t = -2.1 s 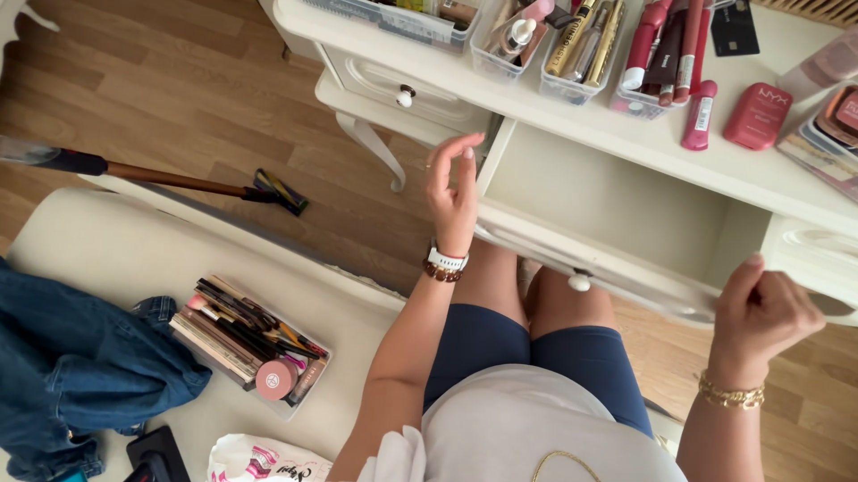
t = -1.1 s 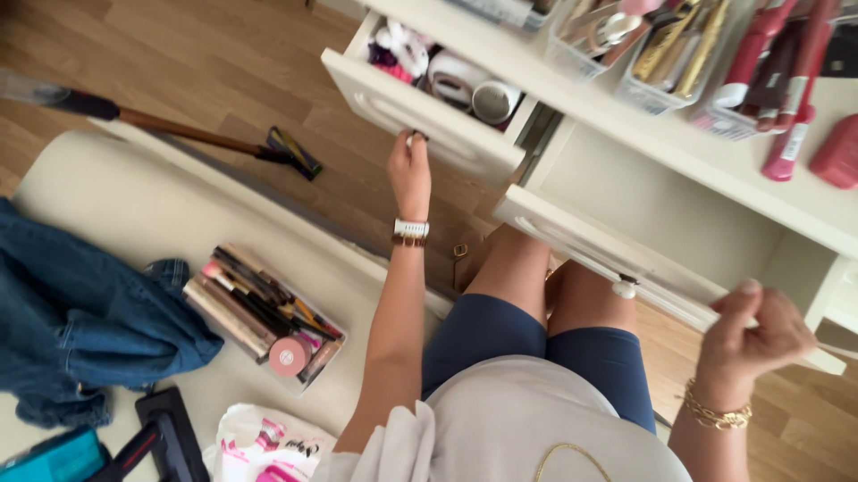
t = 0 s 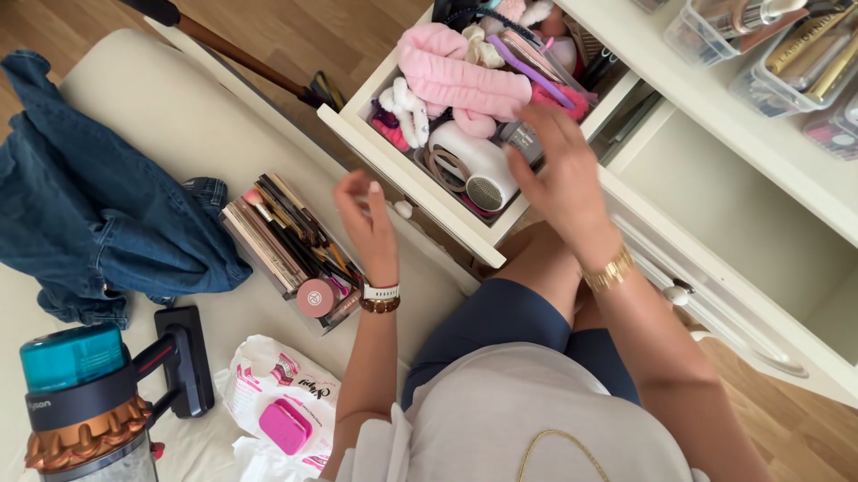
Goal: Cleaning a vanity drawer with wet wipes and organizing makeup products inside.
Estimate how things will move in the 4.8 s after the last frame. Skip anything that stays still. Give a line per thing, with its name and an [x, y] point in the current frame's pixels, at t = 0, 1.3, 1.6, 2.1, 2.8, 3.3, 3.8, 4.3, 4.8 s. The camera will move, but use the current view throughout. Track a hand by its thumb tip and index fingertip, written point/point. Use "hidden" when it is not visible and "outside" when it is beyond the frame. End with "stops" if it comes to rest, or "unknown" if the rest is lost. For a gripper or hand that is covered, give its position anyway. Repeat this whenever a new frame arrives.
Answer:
fluffy pink headband: [459, 78] [336, 360] [309, 388] [320, 374] [281, 395] [264, 390] [271, 408] stops
white electric lint remover: [473, 166] [473, 166] [473, 166] [473, 166] [473, 166] [473, 166] [450, 158] [448, 129] [393, 278]
white and pink wet wipes pack: [279, 406] [279, 406] [279, 406] [279, 406] outside [228, 478] stops
left hand: [376, 183]/[369, 176] [292, 280]/[283, 257] [281, 417]/[259, 410] [320, 425]/[276, 432] [277, 432]/[245, 442] [277, 376]/[251, 371] [346, 199]/[339, 188] [332, 197]/[325, 181] [331, 364]/[241, 341]
right hand: [510, 150]/[521, 110] [351, 327]/[328, 326] [256, 454]/[216, 429] [311, 406]/[289, 368] [262, 408]/[222, 408] [345, 280]/[327, 268] [409, 215]/[419, 154] [406, 191]/[426, 127] [348, 272]/[334, 275]

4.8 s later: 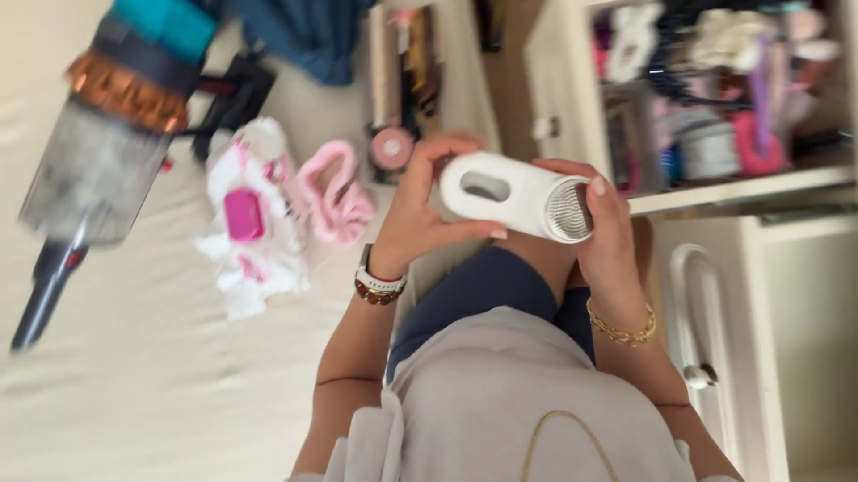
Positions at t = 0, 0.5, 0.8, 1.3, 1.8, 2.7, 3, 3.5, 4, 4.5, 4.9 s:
white electric lint remover: [516, 197] [379, 249] [338, 283] [229, 334] [216, 369] stops
small clear plastic box: [626, 145] [626, 145] [626, 145] [626, 145] [626, 145] [626, 145] [603, 198] [598, 190] [614, 171] [571, 193] [408, 312]
bunch of hair ties and clips: [625, 147] [625, 147] [625, 147] [625, 147] [625, 147] [625, 147] [625, 147] [625, 147] [616, 180] [569, 214] [387, 340]
left hand: [498, 233]/[466, 145] [378, 284]/[340, 259] [331, 312]/[284, 304] [225, 348]/[193, 374] [304, 300]/[254, 285] [596, 195]/[611, 166] [609, 154]/[610, 154] [598, 116]/[602, 114] [614, 96]/[616, 99] [525, 136]/[545, 119] [341, 290]/[331, 289]
right hand: [600, 177]/[548, 162] [393, 218]/[378, 210] [331, 287]/[313, 257] [273, 335]/[256, 320] [295, 311]/[266, 297] [643, 202]/[652, 180] [650, 197]/[652, 181] [640, 199]/[650, 191] [660, 194]/[667, 180] [623, 236]/[633, 201] [407, 334]/[392, 279]

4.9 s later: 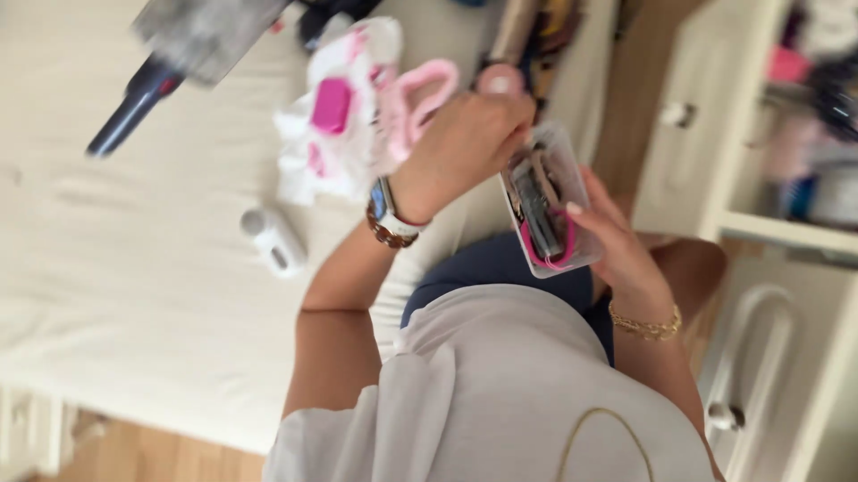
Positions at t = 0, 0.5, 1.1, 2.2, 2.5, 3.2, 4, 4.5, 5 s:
white electric lint remover: [273, 241] [273, 241] [105, 265] outside stops
small clear plastic box: [547, 201] [411, 206] [191, 243] [101, 228] [110, 210] [112, 148] [93, 196] [121, 193] [227, 257]
bunch of hair ties and clips: [542, 206] [410, 210] [205, 236] [141, 213] [154, 193] [168, 127] [176, 190] stops
left hand: [524, 133]/[516, 128] [272, 219]/[251, 207] [117, 271]/[55, 287] [129, 281]/[122, 277] [105, 289]/[105, 287] [102, 265]/[106, 270] [64, 290]/[70, 291] [78, 284]/[87, 283] [131, 285]/[133, 282]
right hand: [572, 203]/[559, 154] [433, 187]/[389, 192] [194, 218]/[175, 240] [111, 215]/[102, 233] [122, 200]/[113, 213] [125, 146]/[119, 155] [120, 216]/[85, 182] [143, 221]/[130, 185] [223, 233]/[230, 239]

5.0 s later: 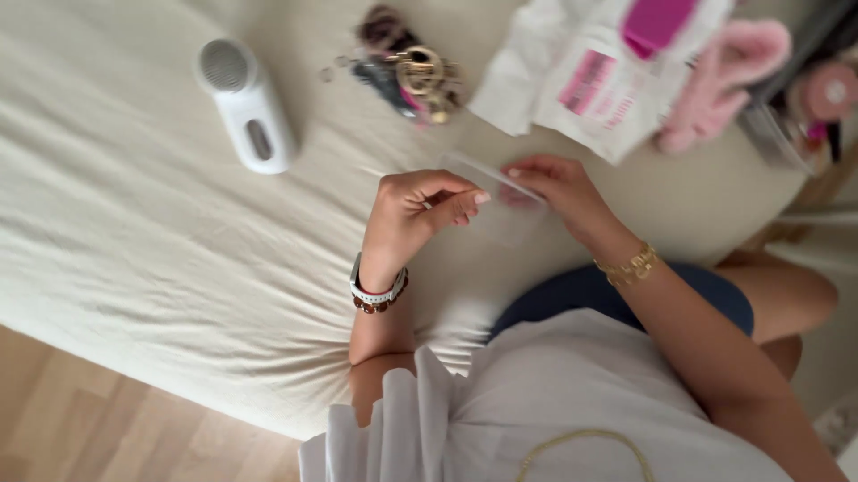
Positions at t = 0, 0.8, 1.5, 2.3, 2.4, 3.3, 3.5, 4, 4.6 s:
small clear plastic box: [493, 198] [515, 187] [515, 187] [515, 187] [515, 187] outside outside outside outside
left hand: [480, 199]/[480, 195] [763, 364]/[741, 353] outside/[850, 414] outside [831, 265]/[853, 253] outside outside outside outside
right hand: [521, 172]/[507, 178] [745, 368]/[738, 356] [837, 391]/[833, 384] [837, 334]/[812, 337] [805, 303]/[780, 313] outside outside outside outside

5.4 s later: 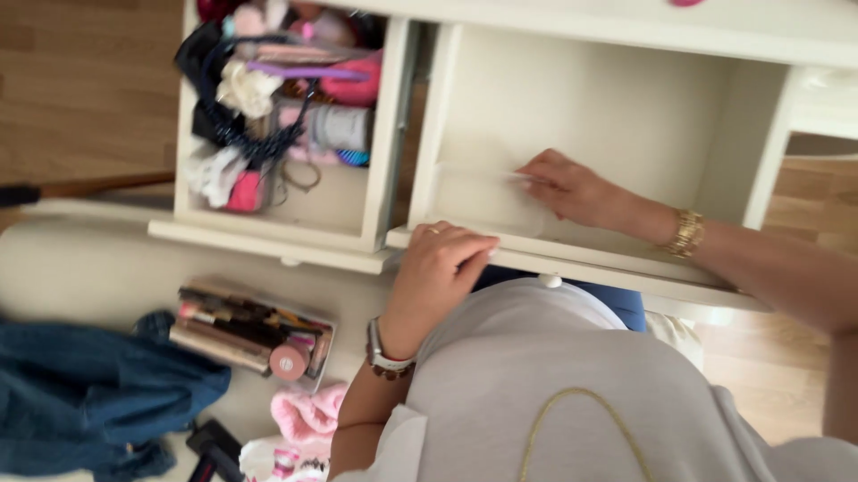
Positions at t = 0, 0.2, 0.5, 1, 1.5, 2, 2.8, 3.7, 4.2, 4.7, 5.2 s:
small clear plastic box: [489, 198] [461, 205] [464, 195] stops
long clear basket of makeup pencils: outside outside outside outside outside [195, 17] [201, 186] [675, 188] [675, 130] [643, 118] [672, 114]
left hand: [490, 252]/[495, 245] [498, 225]/[488, 226] [504, 229]/[467, 251] [495, 234]/[460, 256] [393, 225]/[378, 201] [344, 237]/[329, 209] [287, 188]/[255, 167] [637, 204]/[612, 152] [660, 171]/[624, 133] [619, 132]/[593, 77] [634, 131]/[626, 77]
right hand: [528, 188]/[515, 180] [499, 200]/[481, 178] [497, 188]/[485, 162] [497, 194]/[482, 173] [324, 118]/[298, 96] outside [318, 185]/[311, 173] [694, 308]/[739, 209] [675, 209]/[718, 157] [616, 198]/[698, 135] [640, 205]/[730, 131]

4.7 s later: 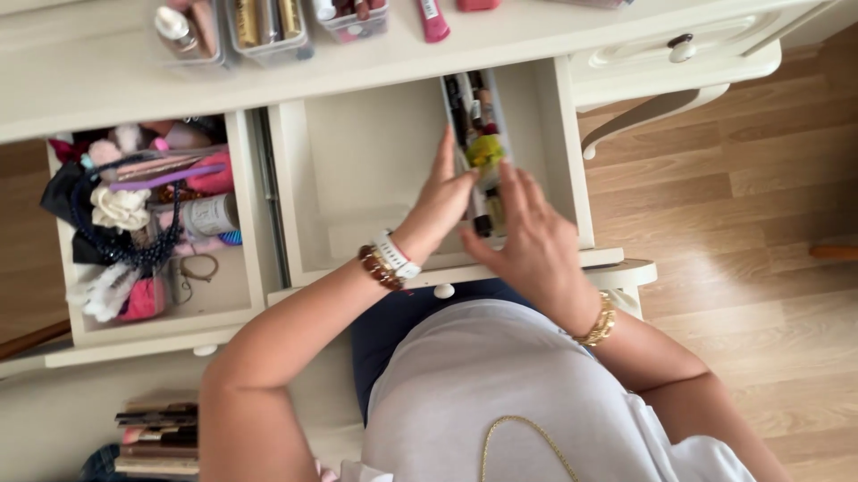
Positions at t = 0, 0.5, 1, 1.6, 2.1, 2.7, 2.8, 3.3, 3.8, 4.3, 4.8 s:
small clear plastic box: [369, 244] [369, 244] [369, 244] [369, 244] [395, 234] [423, 223] [423, 222] [409, 224] stops
long clear basket of makeup pencils: [479, 154] [509, 146] [538, 137] [544, 151] [559, 168] stops
clear tub of makeup tubes and bottles: [188, 33] [188, 33] [188, 33] [188, 33] [188, 33] [188, 33] [188, 33] [188, 33] [249, 49] [242, 79] [330, 153]
left hand: [477, 167]/[449, 124] [494, 163]/[477, 119] [516, 168]/[507, 120] [531, 183]/[519, 125] [494, 166]/[495, 156] [403, 197]/[403, 201] [398, 195]/[399, 199] [382, 187]/[387, 177] [285, 67]/[224, 36] [268, 78]/[229, 62] [332, 202]/[274, 127]
right hand: [465, 228]/[515, 162] [486, 230]/[537, 154] [530, 215]/[562, 169] [586, 196]/[572, 183] [580, 219]/[572, 221] [574, 158]/[566, 147] [564, 147]/[556, 137] [400, 63]/[385, 53] [306, 80]/[268, 34] [322, 114]/[284, 82] [424, 161]/[400, 71]

